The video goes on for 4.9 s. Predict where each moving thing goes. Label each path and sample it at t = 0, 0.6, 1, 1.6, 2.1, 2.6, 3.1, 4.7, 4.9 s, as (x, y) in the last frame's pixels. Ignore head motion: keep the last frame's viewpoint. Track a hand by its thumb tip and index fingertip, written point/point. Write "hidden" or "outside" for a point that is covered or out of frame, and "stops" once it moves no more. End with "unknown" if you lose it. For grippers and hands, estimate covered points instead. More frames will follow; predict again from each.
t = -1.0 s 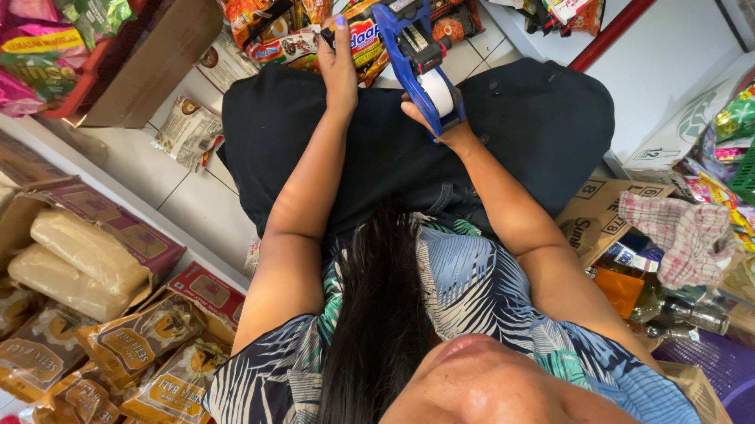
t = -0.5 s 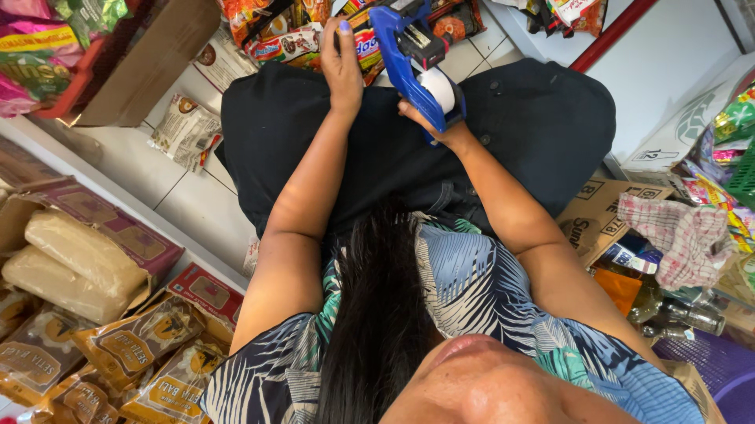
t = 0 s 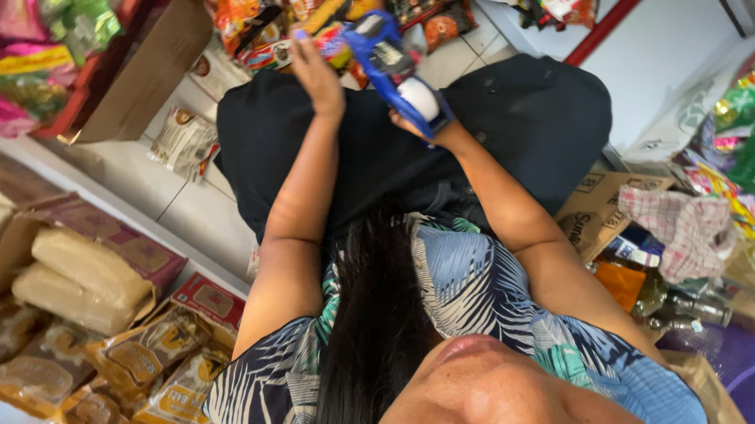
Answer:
blue price label gun: (393, 71) (568, 43) (635, 34) (598, 15) (547, 24) (511, 31) (484, 38) (385, 37) (386, 30)
orange and black Sedaap noodle packet: (330, 38) (366, 37) outside hidden hidden hidden hidden hidden hidden
orange and black Sedaap noodle packet: hidden hidden (346, 40) (346, 40) (346, 40) (358, 40) (368, 46) hidden hidden
left hand: (303, 40)/(307, 26) (315, 29)/(339, 16) outside outside (413, 21)/outside (350, 41)/(325, 12) (368, 59)/(332, 36) (355, 42)/(391, 38) (353, 39)/(391, 41)
right hand: (392, 119)/(394, 104) (510, 53)/(524, 31) (565, 42)/(587, 13) (535, 39)/(562, 8) (498, 44)/(510, 18) (474, 53)/(485, 38) (457, 55)/(465, 45) (461, 57)/(475, 29) (489, 15)/outside

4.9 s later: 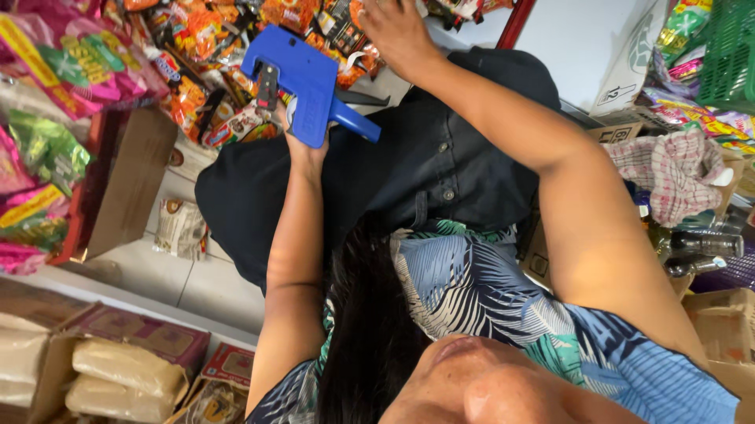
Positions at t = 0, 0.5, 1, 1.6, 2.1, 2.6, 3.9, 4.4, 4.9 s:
blue price label gun: (300, 80) (290, 83) (296, 80) (317, 93) (343, 81) (339, 86) (344, 79) outside outside
orange and black Sedaap noodle packet: hidden hidden hidden hidden (272, 70) (272, 74) (228, 81) (342, 33) outside
left hand: (273, 98)/(309, 87) (263, 96)/(299, 92) (268, 94)/(295, 79) (282, 95)/(288, 79) (258, 87)/(265, 72) (255, 90)/(264, 71) (202, 120)/(209, 89) (312, 40)/(316, 31) outside
right hand: (383, 35)/(367, 12) (396, 21)/outside (368, 20)/outside (336, 113)/(339, 76) (353, 138)/(345, 109) (345, 141)/(338, 128) (353, 125)/(357, 125) (466, 29)/(472, 6) (463, 26)/(470, 2)

